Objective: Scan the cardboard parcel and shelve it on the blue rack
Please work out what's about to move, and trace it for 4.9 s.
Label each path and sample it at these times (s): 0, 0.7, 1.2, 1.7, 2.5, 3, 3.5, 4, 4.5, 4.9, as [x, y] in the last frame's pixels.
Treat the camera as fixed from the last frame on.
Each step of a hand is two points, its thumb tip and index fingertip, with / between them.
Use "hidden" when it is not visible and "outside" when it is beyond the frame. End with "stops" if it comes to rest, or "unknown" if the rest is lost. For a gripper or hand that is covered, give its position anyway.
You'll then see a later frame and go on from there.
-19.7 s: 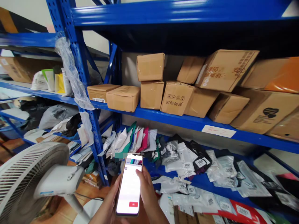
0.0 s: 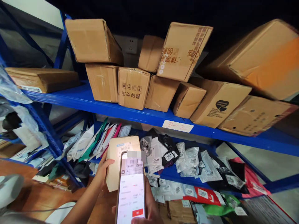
smartphone: [131, 190] [129, 195] [129, 201] [130, 202] [130, 204] [128, 207] [126, 209] [128, 207] [132, 205] [143, 202]
tan cardboard parcel with white shipping label: hidden [112, 175] [102, 186] [101, 189] [103, 190] [102, 191] [102, 192] [101, 191] [103, 192] [105, 194]
right hand: [133, 222]/[133, 174] [138, 212]/[132, 175] [134, 202]/[133, 176] unknown

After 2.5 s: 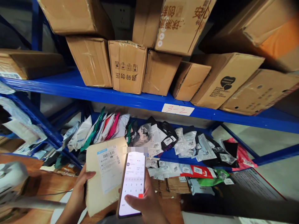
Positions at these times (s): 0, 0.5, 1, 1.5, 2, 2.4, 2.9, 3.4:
smartphone: [132, 184] [130, 186] [129, 189] [131, 187] [135, 185] [145, 182] stops

